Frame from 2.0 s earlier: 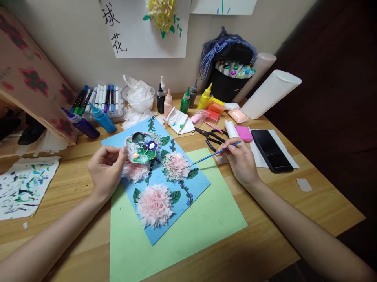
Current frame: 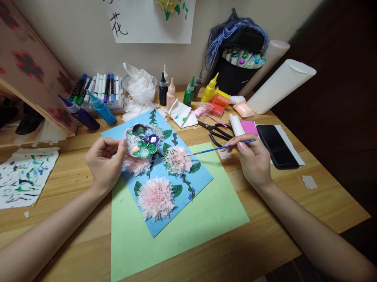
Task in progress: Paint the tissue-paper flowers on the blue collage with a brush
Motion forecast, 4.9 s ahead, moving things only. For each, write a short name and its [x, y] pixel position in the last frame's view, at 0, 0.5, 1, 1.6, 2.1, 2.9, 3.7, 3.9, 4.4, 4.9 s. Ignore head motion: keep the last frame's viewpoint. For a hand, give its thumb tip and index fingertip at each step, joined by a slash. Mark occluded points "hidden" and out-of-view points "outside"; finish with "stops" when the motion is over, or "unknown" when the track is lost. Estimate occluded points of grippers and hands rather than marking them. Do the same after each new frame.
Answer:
small flower-shaped paint palette: [143, 140] [148, 144] [148, 145] [146, 142] [146, 142] [146, 143] [149, 145] stops
thin blue paintbrush: [219, 148] [201, 165] [195, 168] [226, 150] [220, 151] [220, 155] [208, 162] [198, 166] [200, 166] [230, 154]
left hand: [127, 141]/[123, 147] [131, 147]/[127, 153] [132, 148]/[128, 153] [130, 145]/[125, 149] [130, 145]/[124, 150] [131, 144]/[126, 151] [134, 148]/[128, 152] stops
right hand: [239, 142]/[234, 144] [220, 178]/[208, 173] [215, 180]/[199, 175] [255, 144]/[240, 148] [246, 148]/[232, 150] [244, 152]/[229, 155] [229, 173]/[212, 166] [219, 177]/[203, 170] [220, 178]/[204, 172] [261, 152]/[245, 154]

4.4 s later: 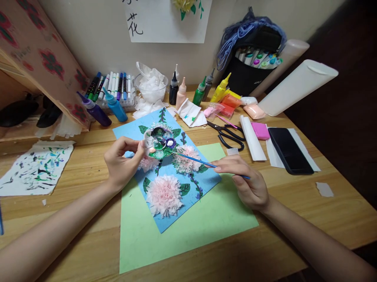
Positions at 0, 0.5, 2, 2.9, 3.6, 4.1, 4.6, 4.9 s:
thin blue paintbrush: [211, 165] [243, 154] [239, 158] [210, 166] [210, 167] [252, 158] [238, 160] [245, 157]
right hand: [231, 178]/[216, 170] [277, 153]/[260, 155] [269, 159]/[249, 159] [229, 179]/[212, 171] [232, 179]/[214, 172] [286, 156]/[263, 158] [263, 161]/[245, 161] [273, 157]/[254, 157]

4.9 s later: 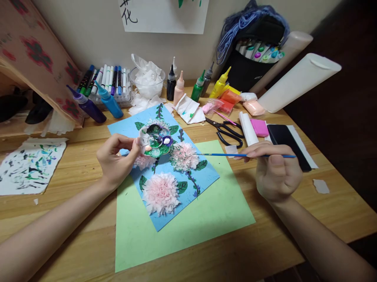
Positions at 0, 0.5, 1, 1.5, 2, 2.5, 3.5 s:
thin blue paintbrush: [243, 155] [245, 157] [234, 158] [241, 154] [205, 168] [240, 158] [234, 152]
right hand: [272, 155]/[252, 155] [275, 156]/[253, 156] [260, 160]/[242, 159] [276, 161]/[258, 157] [227, 181]/[210, 173] [276, 166]/[250, 161] [262, 152]/[243, 151]

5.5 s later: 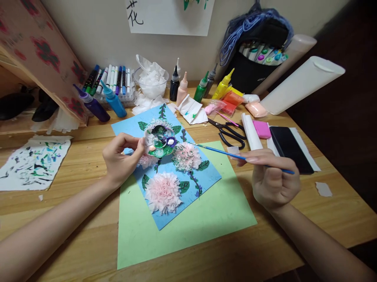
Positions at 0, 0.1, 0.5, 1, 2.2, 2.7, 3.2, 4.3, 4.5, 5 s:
thin blue paintbrush: [240, 157] [228, 166] [215, 165] [242, 158] [243, 160] [237, 161] [225, 169] [233, 151] [231, 153] [230, 149]
right hand: [269, 169]/[250, 162] [252, 176]/[234, 168] [237, 176]/[220, 169] [270, 160]/[251, 157] [269, 164]/[249, 162] [266, 165]/[246, 163] [248, 179]/[231, 170] [259, 154]/[244, 151] [255, 154]/[240, 152] [254, 150]/[239, 149]

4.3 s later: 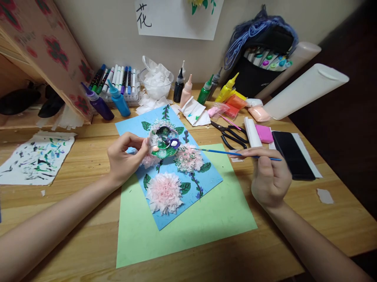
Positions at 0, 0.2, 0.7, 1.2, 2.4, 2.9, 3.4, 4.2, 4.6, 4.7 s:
thin blue paintbrush: [236, 154] [234, 156] [233, 152] [232, 152] [239, 143] [208, 170] [229, 164] [229, 165] [220, 169] [213, 171]
right hand: [262, 158]/[247, 154] [258, 157]/[243, 155] [257, 154]/[242, 152] [255, 153]/[240, 151] [266, 151]/[252, 147] [230, 185]/[213, 176] [254, 179]/[234, 172] [254, 176]/[235, 170] [244, 185]/[225, 175] [235, 187]/[217, 176]

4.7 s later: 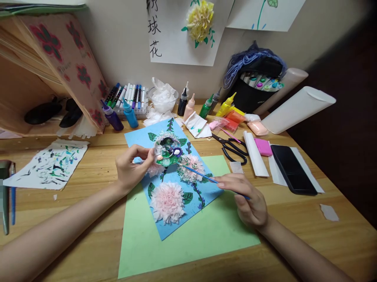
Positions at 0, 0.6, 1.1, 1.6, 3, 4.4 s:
thin blue paintbrush: [214, 181] [237, 171] [232, 172] [230, 171] [240, 170] [236, 170]
right hand: [236, 197]/[219, 187] [264, 179]/[244, 175] [257, 178]/[238, 174] [252, 177]/[235, 173] [266, 179]/[245, 174] [262, 176]/[243, 172]

